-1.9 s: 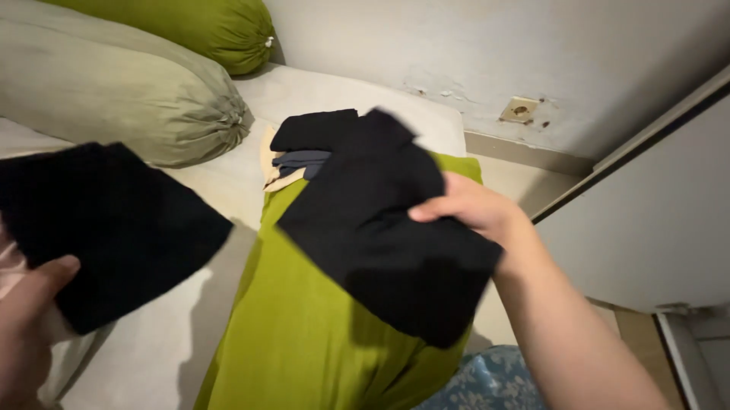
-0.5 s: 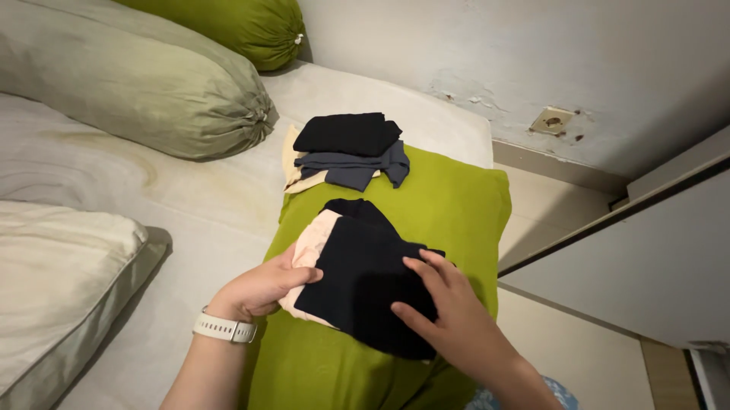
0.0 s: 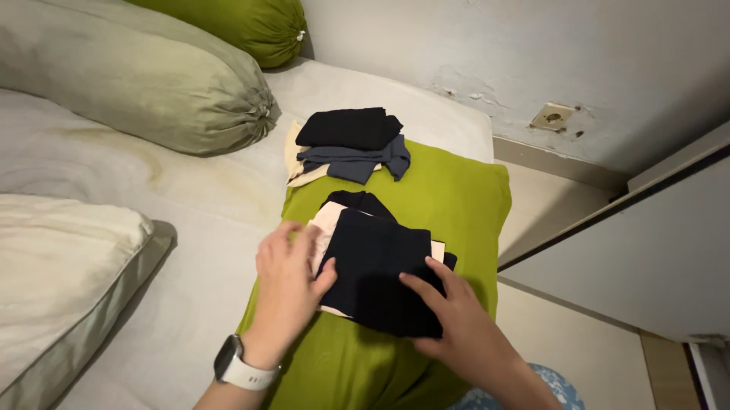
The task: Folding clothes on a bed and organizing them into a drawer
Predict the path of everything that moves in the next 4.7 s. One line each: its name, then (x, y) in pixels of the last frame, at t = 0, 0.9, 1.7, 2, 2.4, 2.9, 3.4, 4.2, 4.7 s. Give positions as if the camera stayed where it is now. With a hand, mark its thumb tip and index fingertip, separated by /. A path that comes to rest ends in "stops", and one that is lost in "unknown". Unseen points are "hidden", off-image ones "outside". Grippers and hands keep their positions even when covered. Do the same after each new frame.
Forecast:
black and pale pink folded garments: (374, 271) (335, 257) stops
long black garment: (347, 128) (347, 128) (351, 117) (332, 109) (263, 78) (491, 290) (466, 279) (432, 302) (495, 256)
left hand: (332, 262)/(310, 226) (337, 155)/(347, 115) (335, 153)/(341, 132) (319, 140)/(324, 131) (221, 103)/(255, 89) (417, 228)/(435, 220) (398, 248)/(392, 212) (422, 274)/(423, 230) (439, 242)/(423, 195)
right hand: (409, 347)/(400, 273) (386, 356)/(379, 298) (385, 352)/(381, 299) (383, 350)/(379, 297) (387, 350)/(382, 294) (456, 277)/(454, 234) (511, 232)/(527, 210) (461, 259)/(453, 240) (660, 226)/(616, 192)

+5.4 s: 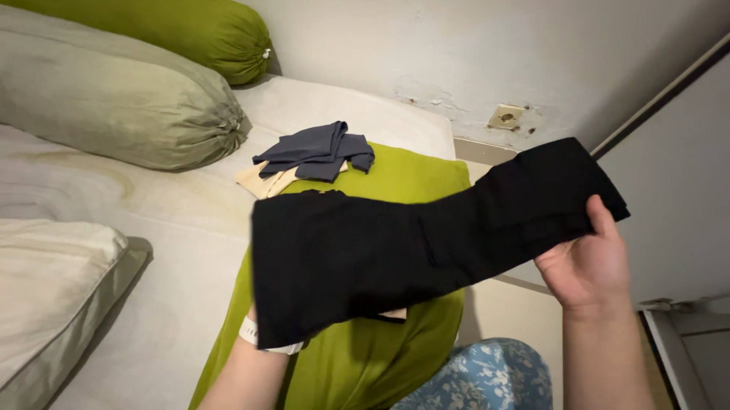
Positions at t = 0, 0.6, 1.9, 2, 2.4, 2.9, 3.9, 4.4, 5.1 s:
long black garment: (422, 245) (354, 265) (338, 272) (343, 272) (325, 221) (331, 265) stops
dark gray folded garment: (303, 146) (303, 146) (303, 146) (303, 146) (303, 146) (303, 146) (303, 146) (302, 123) (349, 224)
left hand: (311, 237)/(319, 221) (277, 238)/(305, 227) (301, 234)/(345, 232) (321, 252)/(336, 231) (317, 243)/(338, 231) (282, 284)/(261, 269) (258, 128)/(261, 148) (296, 136)/(294, 137) (327, 249)/(330, 209)
right hand: (594, 195)/(556, 177) (302, 330)/(309, 261) (365, 278)/(350, 267) (369, 281)/(352, 267) (424, 227)/(404, 225) (377, 271)/(393, 240) (385, 284)/(398, 247) (384, 279)/(397, 242) (413, 226)/(409, 207)

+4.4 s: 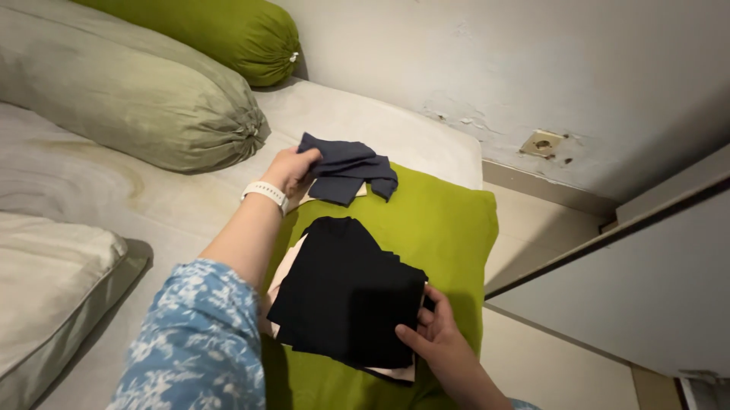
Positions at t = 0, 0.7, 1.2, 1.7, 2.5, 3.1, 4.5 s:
dark gray folded garment: (333, 155) (384, 303) (356, 313) (348, 331) stops
dark gray garment: (363, 180) (363, 180) (363, 180) (363, 180) (427, 110) (381, 255) (371, 288)
left hand: (320, 154)/(318, 154) (347, 297)/(353, 249) (310, 293)/(319, 253) (338, 173)/(329, 153) (416, 40)/(434, 21) (319, 159)/(338, 176) (280, 239)/(286, 245)
right hand: (402, 327)/(419, 283) (444, 279)/(438, 251) (404, 312)/(407, 267) (412, 327)/(411, 287) (434, 302)/(459, 259) (464, 273)/(459, 261) (443, 207)/(448, 194)

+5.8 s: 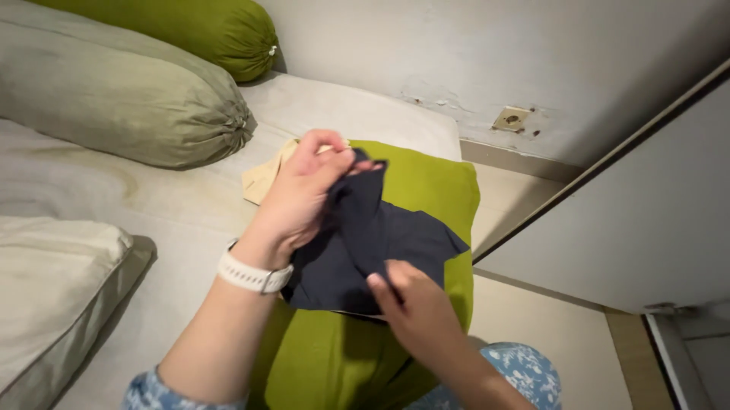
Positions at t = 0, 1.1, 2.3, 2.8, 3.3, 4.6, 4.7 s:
dark gray garment: (371, 239) (499, 211) (368, 206) (354, 248) (344, 274) stops
beige garment: (266, 177) (266, 177) (266, 177) (266, 177) (266, 177) (387, 107) (406, 133)
left hand: (345, 154)/(345, 148) (424, 165)/(427, 147) (303, 232)/(311, 215) (275, 282)/(287, 275) (313, 220)/(335, 181) outside (361, 4)/outside
right hand: (373, 279)/(386, 265) (575, 149)/(533, 142) (431, 248)/(427, 224) (402, 306)/(384, 283) (352, 266)/(337, 234) (409, 194)/(421, 165) (420, 191)/(421, 163)

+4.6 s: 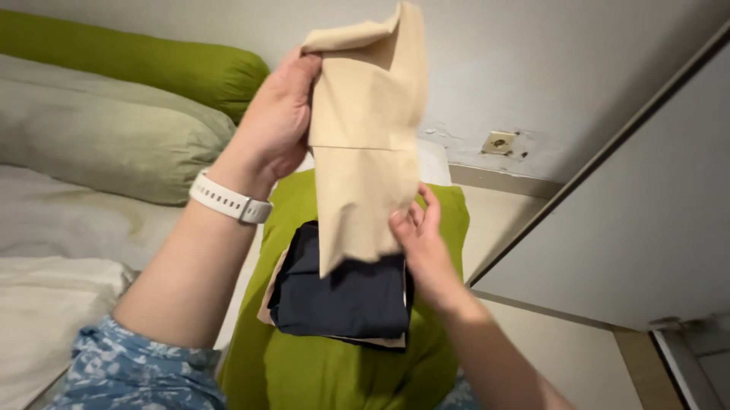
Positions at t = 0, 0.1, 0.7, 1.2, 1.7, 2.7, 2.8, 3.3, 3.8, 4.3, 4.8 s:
beige garment: (365, 142) (383, 163) (495, 261) (463, 152) (406, 124) (364, 258) (363, 252) (350, 249) (383, 211) (399, 272) (331, 237)
left hand: (319, 57)/(346, 44) (336, 64)/(361, 51) (435, 191)/(469, 121) (369, 138)/(370, 135) (277, 31)/(279, 21) (264, 223)/(270, 219) (273, 224)/(272, 214) (292, 272)/(291, 252) (323, 280)/(332, 261) (353, 266)/(353, 209) (324, 235)/(325, 204)
right hand: (396, 216)/(406, 190) (404, 212)/(405, 188) (493, 192)/(472, 170) (543, 130)/(542, 116) (573, 68)/(560, 64) (489, 242)/(483, 241) (466, 244)/(468, 233) (366, 299)/(355, 260) (429, 185)/(399, 164) (418, 204)/(421, 212) (430, 205)/(423, 200)

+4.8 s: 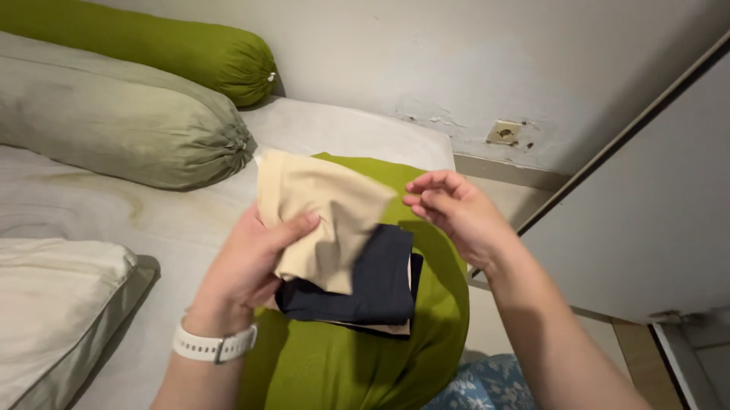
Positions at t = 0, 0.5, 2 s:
beige garment: (319, 216) (359, 258) (349, 264)
left hand: (314, 217)/(317, 186) (381, 259)/(367, 232) (274, 314)/(307, 297)
right hand: (424, 189)/(416, 184) (404, 233)/(383, 231) (395, 273)/(400, 226)

